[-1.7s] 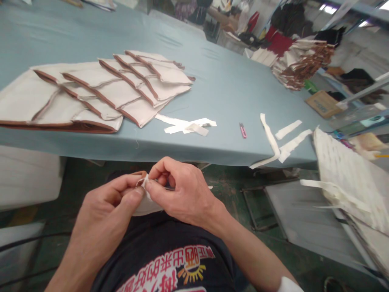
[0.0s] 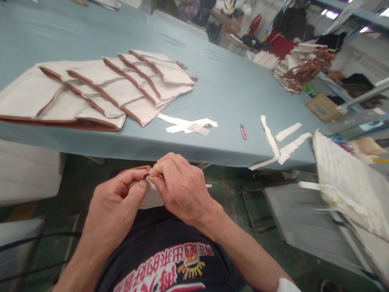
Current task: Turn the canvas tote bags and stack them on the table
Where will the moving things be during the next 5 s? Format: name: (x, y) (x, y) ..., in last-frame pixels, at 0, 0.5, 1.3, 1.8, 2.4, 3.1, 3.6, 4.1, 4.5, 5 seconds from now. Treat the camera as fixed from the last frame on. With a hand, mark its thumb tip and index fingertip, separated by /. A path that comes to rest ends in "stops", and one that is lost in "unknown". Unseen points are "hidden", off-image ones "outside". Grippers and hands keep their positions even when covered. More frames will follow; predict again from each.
cream canvas tote bag with brown trim: (150, 196) (149, 193) (158, 210) (159, 216) (160, 217) (161, 216) (167, 211) (154, 214) (154, 214) (149, 220)
white fabric strip: hidden hidden (164, 229) (161, 253) (159, 251) (158, 247) (166, 242) (177, 242) (179, 240) (182, 248)
left hand: (146, 180)/(152, 181) (142, 182)/(150, 182) (141, 189)/(141, 195) (143, 200)/(143, 208) (146, 198)/(142, 206) (146, 191)/(133, 208) (152, 194)/(143, 208) (146, 204)/(143, 225) (149, 212)/(143, 232) (149, 217)/(145, 237)
right hand: (148, 172)/(151, 180) (149, 174)/(151, 177) (128, 195)/(147, 181) (144, 195)/(147, 197) (151, 182)/(154, 193) (150, 186)/(149, 190) (152, 191)/(156, 192) (153, 217)/(164, 213) (154, 217)/(164, 215) (144, 223)/(168, 216)

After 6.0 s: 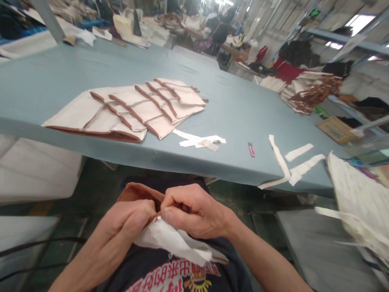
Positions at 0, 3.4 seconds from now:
left hand: (154, 207)/(145, 240) (73, 157)/(76, 156)
right hand: (160, 216)/(173, 223) (130, 181)/(140, 189)

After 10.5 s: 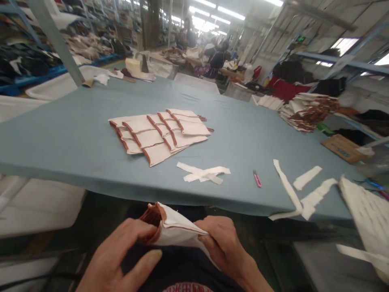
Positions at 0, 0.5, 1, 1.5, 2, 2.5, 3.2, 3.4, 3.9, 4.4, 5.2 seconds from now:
cream canvas tote bag with brown trim: (176, 229) (178, 234) (168, 254) (180, 256) (177, 270) (169, 275) (165, 263) (164, 260) (171, 261) (158, 245) (157, 253)
left hand: (158, 243)/(152, 246) (173, 227)/(169, 244) (159, 237)/(164, 253) (165, 238)/(161, 263) (161, 241)/(154, 267) (155, 242)/(154, 266) (152, 240)/(157, 257) (157, 245)/(160, 259) (162, 247)/(160, 271) (153, 236)/(159, 246) (154, 253)/(160, 270)
right hand: (199, 237)/(189, 234) (185, 235)/(184, 227) (165, 246)/(164, 238) (160, 241)/(165, 235) (155, 259)/(165, 237) (146, 262)/(165, 249) (161, 244)/(168, 245) (156, 246)/(168, 248) (156, 252)/(171, 252) (154, 235)/(165, 237) (156, 262)/(159, 251)

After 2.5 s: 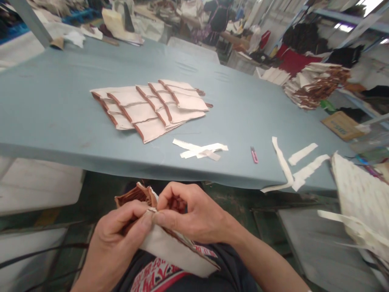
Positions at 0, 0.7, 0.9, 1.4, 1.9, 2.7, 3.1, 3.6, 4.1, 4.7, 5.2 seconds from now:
cream canvas tote bag with brown trim: (165, 239) (161, 229) (159, 227) (166, 227) (153, 215) (153, 221) (169, 240) (162, 245) (156, 236) (148, 218) (149, 220)
left hand: (150, 212)/(150, 232) (147, 210)/(153, 225) (151, 214)/(156, 227) (157, 216)/(156, 236) (148, 207)/(155, 216) (149, 222)/(156, 235) (142, 228)/(154, 238) (141, 227)/(140, 254) (137, 219)/(130, 245) (147, 208)/(141, 223) (150, 195)/(148, 206)
right hand: (139, 229)/(160, 218) (156, 213)/(163, 214) (151, 215)/(163, 217) (151, 221)/(167, 220) (149, 206)/(161, 207) (152, 229)/(155, 219) (142, 230)/(138, 229) (140, 217)/(141, 223) (136, 211)/(143, 216) (153, 222)/(162, 222) (151, 221)/(168, 225)

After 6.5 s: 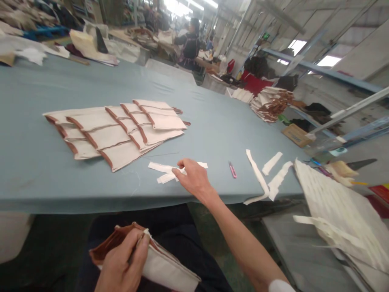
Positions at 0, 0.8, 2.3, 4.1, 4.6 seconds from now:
cream canvas tote bag with brown trim: (152, 260) (127, 264) (122, 281) hidden outside
white fabric strip: (171, 170) (171, 153) (145, 258) (200, 222) (171, 226)
left hand: (147, 238)/(143, 259) (121, 243)/(124, 257) (118, 270)/(135, 273) unknown
right hand: (174, 170)/(176, 168) (162, 147)/(170, 152) (123, 273)/(134, 259) (190, 171)/(197, 184) (172, 157)/(183, 174)

